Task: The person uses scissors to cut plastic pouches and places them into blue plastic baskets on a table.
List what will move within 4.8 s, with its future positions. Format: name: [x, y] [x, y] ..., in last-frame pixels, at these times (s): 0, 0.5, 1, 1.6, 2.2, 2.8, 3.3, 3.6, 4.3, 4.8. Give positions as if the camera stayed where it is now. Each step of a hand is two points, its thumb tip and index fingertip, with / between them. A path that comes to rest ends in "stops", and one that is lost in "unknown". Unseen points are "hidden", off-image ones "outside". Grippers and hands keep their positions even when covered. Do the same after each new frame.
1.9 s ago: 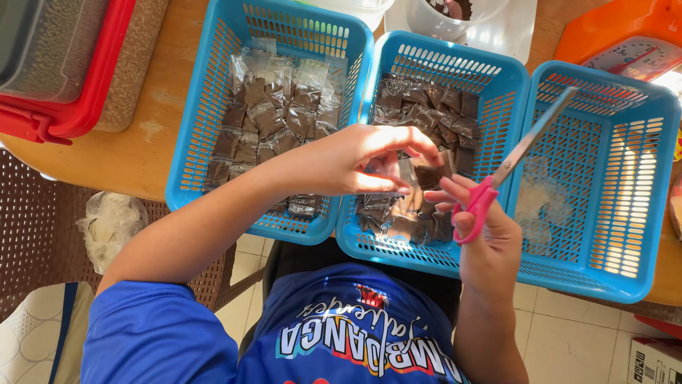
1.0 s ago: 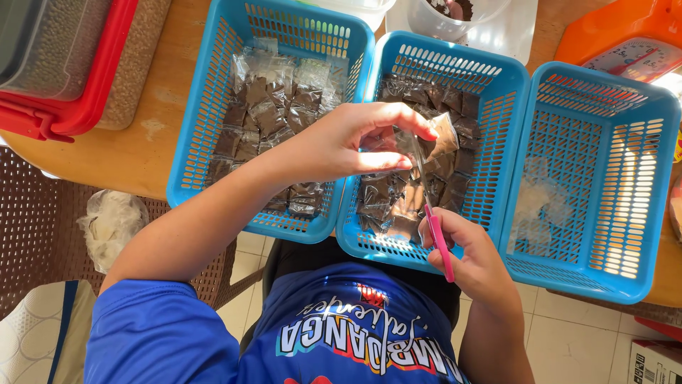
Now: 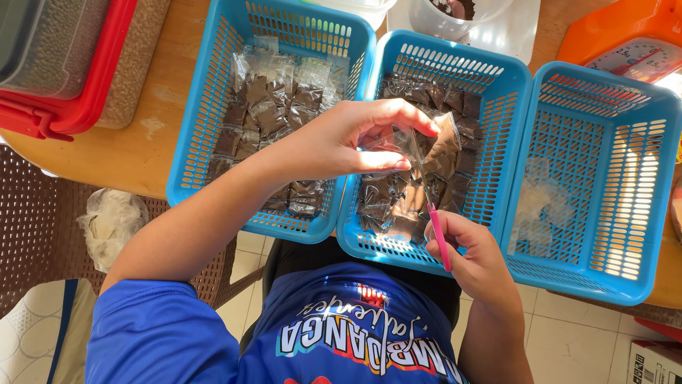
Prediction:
pink-handled scissors: [429, 203] [430, 202] [477, 188] [475, 193] [564, 186] [598, 179] [481, 232] [424, 211] [423, 203] [423, 202]
short strip of brown powder pouches: [430, 140] [428, 147] [416, 171] [438, 199] [538, 207] hidden hidden hidden hidden hidden
clear strip of brown powder pouches: [269, 128] [269, 128] [269, 128] [269, 128] [299, 145] [306, 134] [412, 120] [417, 125] [409, 139] [405, 138]
left hand: [413, 166]/[436, 129] [410, 169]/[436, 132] [418, 184]/[449, 137] [425, 207]/[468, 186] [291, 167]/[299, 145] [320, 159]/[306, 146] [398, 140]/[413, 116] [403, 153]/[424, 125] [403, 159]/[424, 133] [401, 161]/[424, 131]
right hand: [422, 239]/[434, 259] [421, 237]/[434, 258] [439, 230]/[427, 203] [450, 234]/[438, 206] [558, 217]/[557, 234] [579, 208]/[574, 228] [458, 284]/[458, 238] [424, 272]/[422, 252] [421, 246]/[426, 251] [422, 243]/[428, 251]

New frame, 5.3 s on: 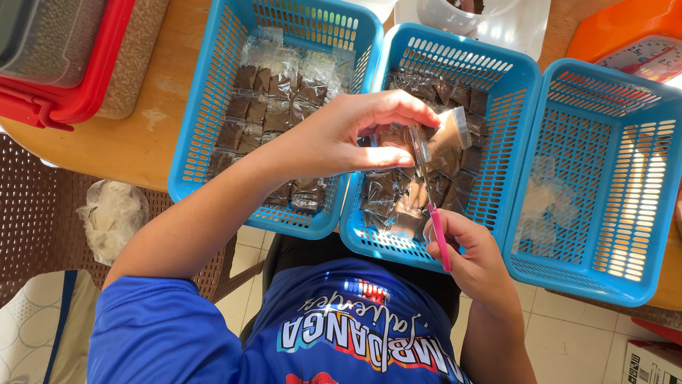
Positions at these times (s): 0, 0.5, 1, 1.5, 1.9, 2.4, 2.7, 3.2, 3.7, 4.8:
pink-handled scissors: [430, 199] [430, 199] [476, 184] [505, 171] [479, 196] [431, 200] [430, 197] [430, 196] [430, 196] [477, 183]
clear strip of brown powder pouches: [418, 137] [418, 142] [411, 160] [426, 171] [420, 131] [419, 130] [418, 132] [418, 132] [416, 135] [412, 162]
left hand: [410, 164]/[434, 125] [411, 167]/[438, 137] [416, 187]/[452, 141] [414, 192]/[446, 154] [411, 153]/[430, 131] [413, 153]/[430, 127] [412, 153]/[431, 128] [412, 155]/[432, 128] [412, 162]/[432, 121] [411, 183]/[447, 144]
right hand: [426, 241]/[432, 248] [426, 241]/[431, 247] [450, 225]/[430, 208] [472, 211]/[459, 182] [458, 254]/[449, 217] [431, 254]/[427, 243] [426, 241]/[428, 245] [425, 239]/[431, 246] [425, 240]/[429, 243] [444, 224]/[428, 198]

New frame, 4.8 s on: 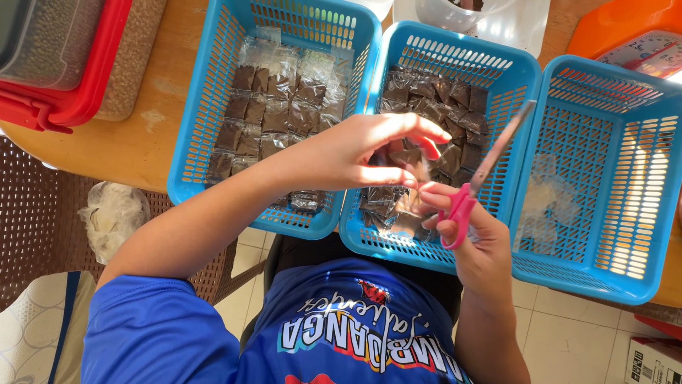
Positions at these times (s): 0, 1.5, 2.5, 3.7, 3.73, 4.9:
pink-handled scissors: [476, 181] [433, 193] [430, 191] [457, 182] [464, 180] [427, 201]
clear strip of brown powder pouches: [410, 162] [421, 120] [423, 126] [404, 145] [405, 147] [428, 112]
left hand: [409, 182]/[446, 143] [407, 140]/[428, 116] [404, 143]/[430, 112] [412, 171]/[444, 122] [411, 170]/[446, 124] [408, 139]/[430, 108]
right hand: [444, 223]/[427, 198] [435, 241]/[431, 242] [428, 233]/[433, 243] [442, 225]/[434, 228] [444, 223]/[433, 220] [418, 267]/[422, 241]

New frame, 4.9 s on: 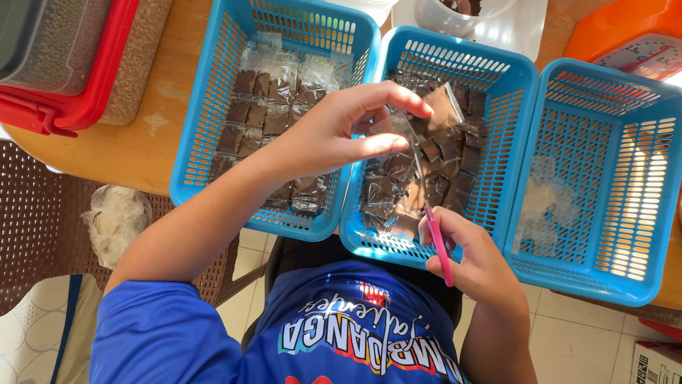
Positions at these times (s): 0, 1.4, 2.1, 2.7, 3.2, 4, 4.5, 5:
pink-handled scissors: [426, 203] [426, 199] [457, 184] [518, 205] [570, 188] [527, 187] [438, 204] [431, 197]
clear strip of brown powder pouches: [426, 115] [426, 143] [395, 153] [462, 193] [540, 202] hidden hidden hidden
clear strip of brown powder pouches: hidden hidden hidden hidden [273, 154] [402, 148] [413, 122] [410, 132]
left hand: [407, 141]/[428, 111] [409, 164]/[434, 135] [408, 171]/[441, 125] [399, 187]/[437, 134] [265, 169]/[284, 155] [405, 157]/[396, 146] [410, 132]/[426, 113] [412, 146]/[431, 125]
right hand: [418, 268]/[422, 243] [418, 239]/[433, 252] [440, 226]/[442, 239] [495, 222]/[486, 196] [561, 219]/[559, 230] [498, 226]/[488, 233] [434, 265]/[427, 245] [431, 241]/[427, 246]

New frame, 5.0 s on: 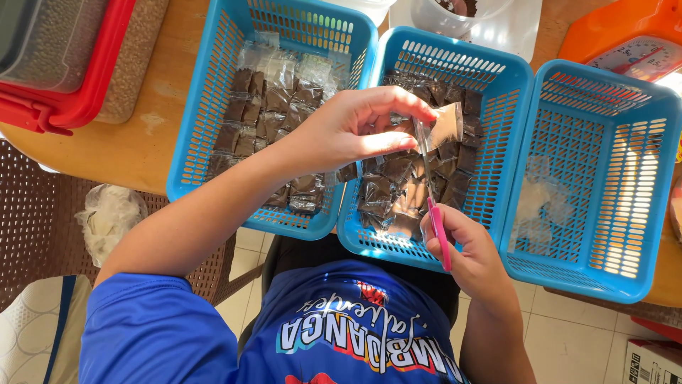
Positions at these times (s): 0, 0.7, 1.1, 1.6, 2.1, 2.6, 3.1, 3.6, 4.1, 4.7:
pink-handled scissors: [430, 195] [430, 194] [429, 193] [430, 195] [430, 195] [484, 182] [510, 170] [434, 196] stops
clear strip of brown powder pouches: [410, 130] [408, 130] [408, 128] [407, 132] [408, 138] [404, 159] [417, 168] [415, 112] [412, 134] [413, 133]
left hand: [412, 144]/[431, 123] [413, 140]/[433, 120] [411, 138]/[430, 121] [410, 145]/[432, 124] [411, 152]/[430, 128] [410, 164]/[447, 135] [415, 178]/[438, 149] [411, 129]/[431, 108] [416, 148]/[434, 120] [415, 148]/[434, 119]
right hand: [431, 239]/[426, 244] [427, 235]/[426, 241] [427, 235]/[429, 244] [426, 237]/[430, 246] [428, 237]/[431, 245] [450, 223]/[430, 205] [469, 211]/[457, 179] [421, 262]/[421, 235] [422, 245]/[425, 248] [423, 238]/[431, 250]

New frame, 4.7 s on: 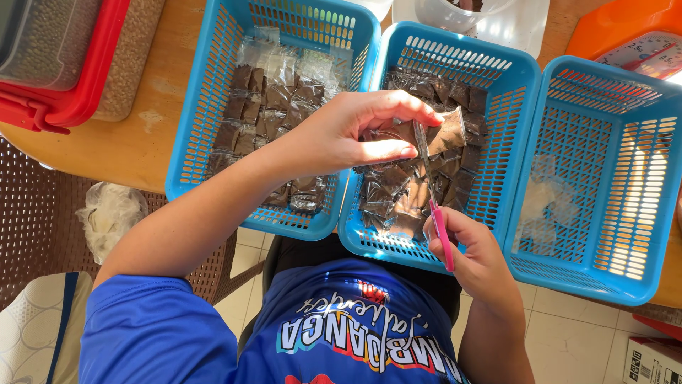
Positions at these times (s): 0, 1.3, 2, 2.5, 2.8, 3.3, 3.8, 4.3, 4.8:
pink-handled scissors: [433, 196] [433, 194] [516, 172] [473, 194] [428, 199] stops
clear strip of brown powder pouches: [416, 134] [399, 147] [424, 171] [419, 124] [419, 124] [419, 133] [419, 133] [418, 133] [418, 140]
left hand: [418, 150]/[438, 120] [422, 164]/[446, 126] [413, 185]/[444, 145] [413, 140]/[432, 110] [410, 143]/[429, 120] [411, 156]/[434, 128] [411, 160]/[435, 127] [411, 161]/[436, 126] [412, 167]/[436, 129]
right hand: [425, 241]/[433, 253] [425, 232]/[436, 253] [473, 216]/[459, 180] [439, 266]/[438, 217] [427, 255]/[422, 240] [426, 239]/[426, 242] stops

